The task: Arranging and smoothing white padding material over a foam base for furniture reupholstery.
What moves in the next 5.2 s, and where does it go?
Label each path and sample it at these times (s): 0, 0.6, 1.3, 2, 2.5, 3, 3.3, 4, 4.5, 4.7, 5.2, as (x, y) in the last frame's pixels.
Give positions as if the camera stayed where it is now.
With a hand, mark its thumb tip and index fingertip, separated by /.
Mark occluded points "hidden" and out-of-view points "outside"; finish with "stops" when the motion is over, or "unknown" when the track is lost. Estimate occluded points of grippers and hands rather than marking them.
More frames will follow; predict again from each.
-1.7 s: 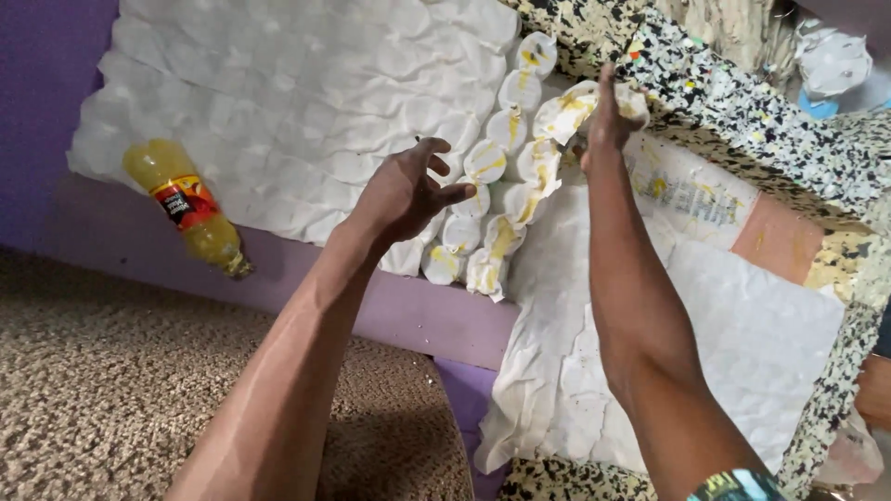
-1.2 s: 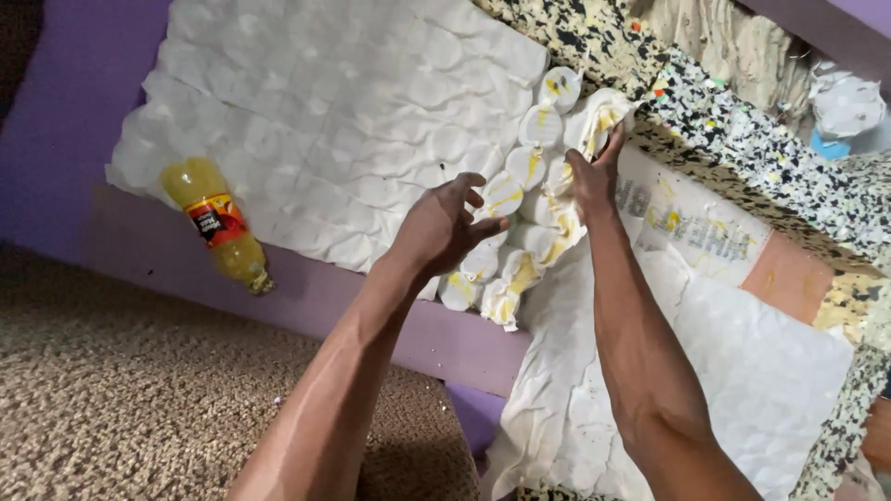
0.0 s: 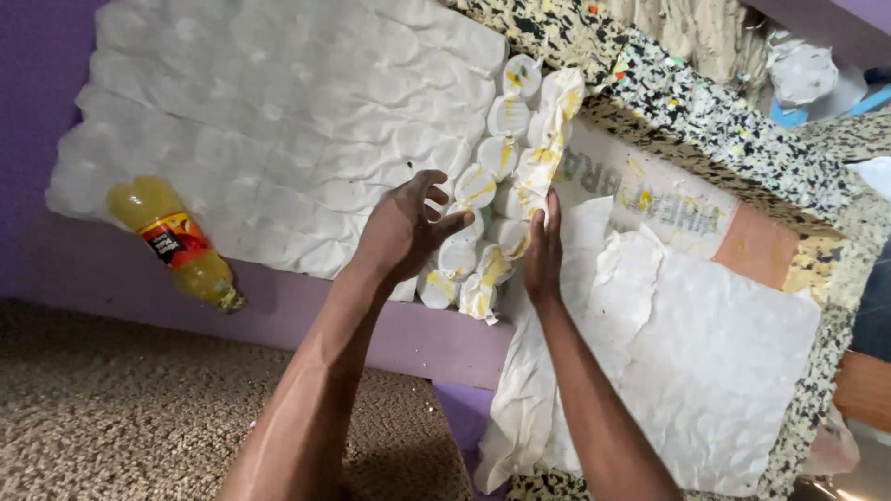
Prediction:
glue-streaked white pocket spring strip: (529, 188) (529, 184) (532, 187) (510, 197) (509, 204) (504, 215) (500, 223) (500, 223) hidden hidden hidden
left hand: (469, 222)/(447, 183) (473, 243)/(455, 207) (465, 246)/(444, 212) (520, 185)/(521, 143) (521, 199)/(517, 156) (517, 231)/(516, 187) (500, 258)/(520, 227) (633, 448)/(649, 394) (603, 453)/(617, 400) (613, 454)/(622, 401) (598, 446)/(606, 399)
right hand: (541, 208)/(552, 185) (504, 238)/(525, 229) (564, 182)/(573, 176) (535, 140)/(562, 128) (534, 122)/(552, 93) unknown

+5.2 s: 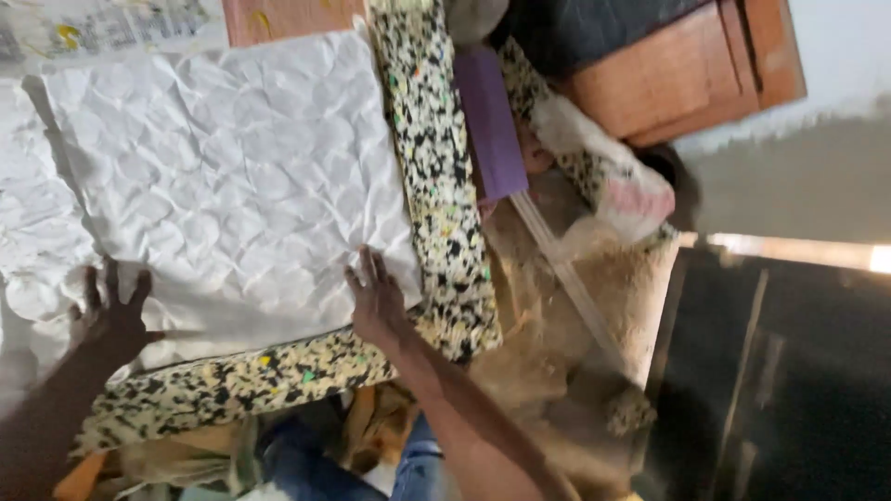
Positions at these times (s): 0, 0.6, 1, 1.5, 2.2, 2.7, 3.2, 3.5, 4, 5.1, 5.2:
left hand: (178, 314)/(149, 259) (385, 205)/(354, 148) (383, 217)/(359, 171) (401, 200)/(354, 171) unknown
right hand: (364, 296)/(348, 254) (596, 242)/(582, 239) (607, 197)/(598, 200) outside outside outside outside outside outside outside outside

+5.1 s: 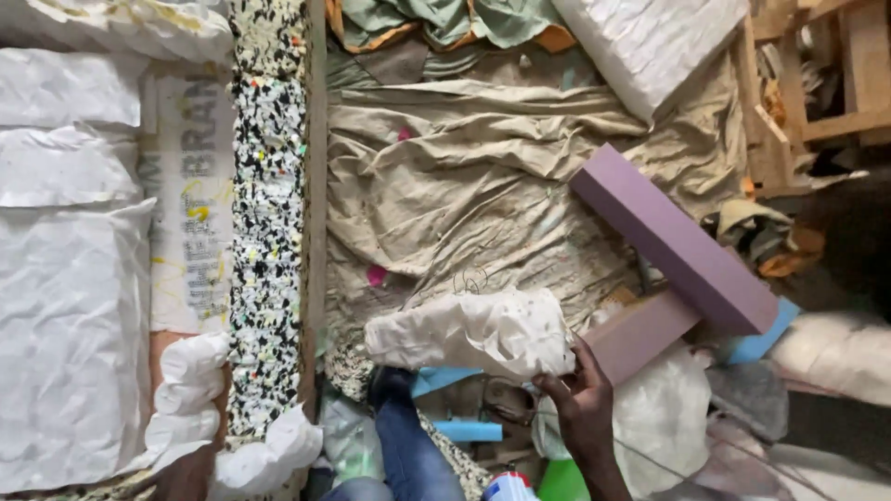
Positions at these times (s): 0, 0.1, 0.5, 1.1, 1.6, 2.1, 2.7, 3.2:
clean white pocket spring strip: (188, 424) (191, 435) (153, 389) (82, 187) outside outside outside outside
dirty off-white pocket spring strip: (473, 334) (486, 319) (468, 116) outside stops
left hand: (236, 428)/(159, 444) (235, 433)/(157, 460) (194, 407)/(143, 420) (153, 232)/(112, 231) (33, 49)/(53, 69) outside outside outside/(94, 63)
right hand: (535, 373)/(560, 331) (550, 358)/(571, 316) (450, 162)/(485, 76) outside (57, 6)/(51, 5) outside outside (120, 51)/(79, 15)

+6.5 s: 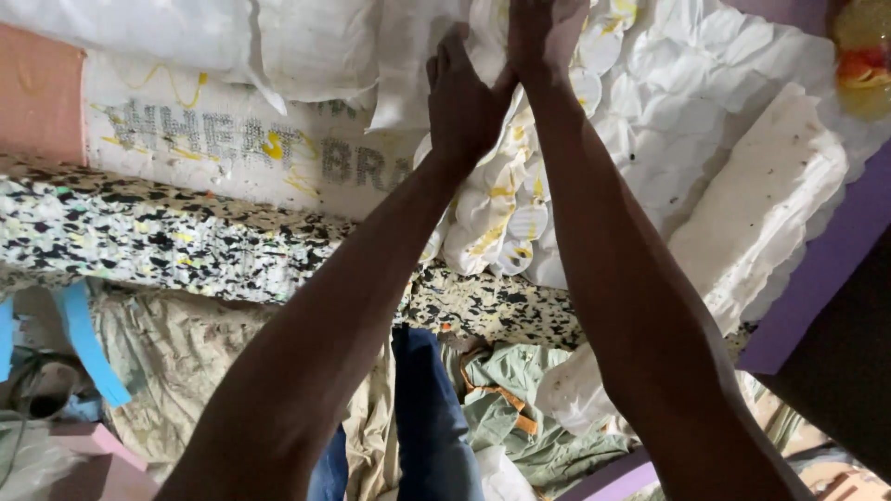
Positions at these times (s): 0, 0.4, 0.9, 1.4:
clean white pocket spring strip: (480, 63) (479, 85) (502, 104) (502, 111)
left hand: (523, 58)/(462, 27) (516, 119)/(464, 76) (515, 161)/(471, 94) (526, 156)/(470, 98)
right hand: outside/(551, 2) outside outside outside

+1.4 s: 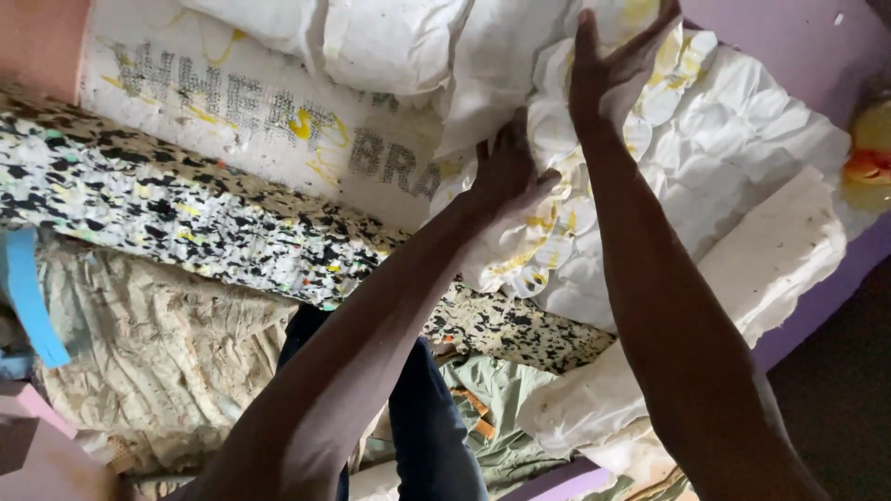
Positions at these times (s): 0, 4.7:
clean white pocket spring strip: (550, 125) (509, 164)
left hand: (561, 173)/(518, 103) (495, 243)/(457, 186)

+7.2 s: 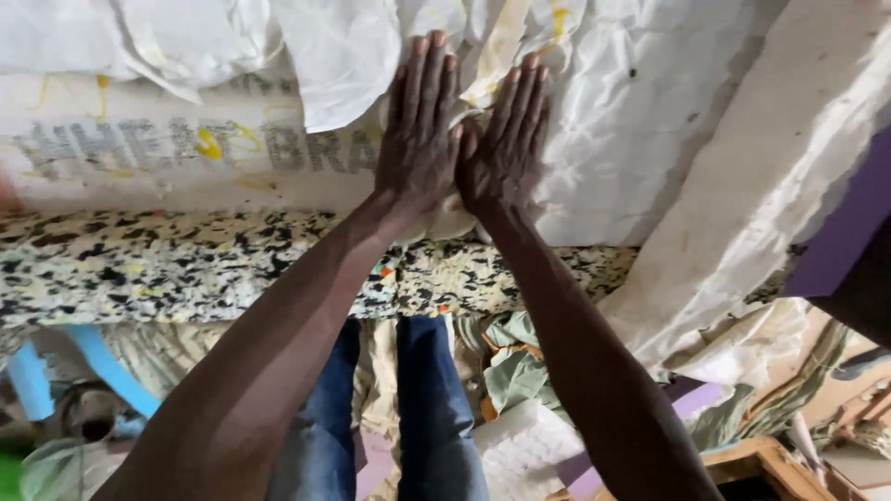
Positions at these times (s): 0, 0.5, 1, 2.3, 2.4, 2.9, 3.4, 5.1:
dirty off-white pocket spring strip: (738, 188) (738, 188) (738, 188) (738, 188) (738, 188) (737, 193) (652, 52) (583, 477)
left hand: (475, 112)/(458, 52) (561, 28)/outside (542, 129)/(527, 61) (403, 145)/(381, 102) (388, 152)/(373, 107) (319, 360)/(308, 322) (226, 323)/(141, 311) outside
right hand: (478, 121)/(528, 67) (562, 101)/(621, 48) (550, 91)/(617, 43) (536, 110)/(601, 62) (556, 126)/(616, 72) (659, 251)/(758, 259) (666, 193)/(801, 138) outside

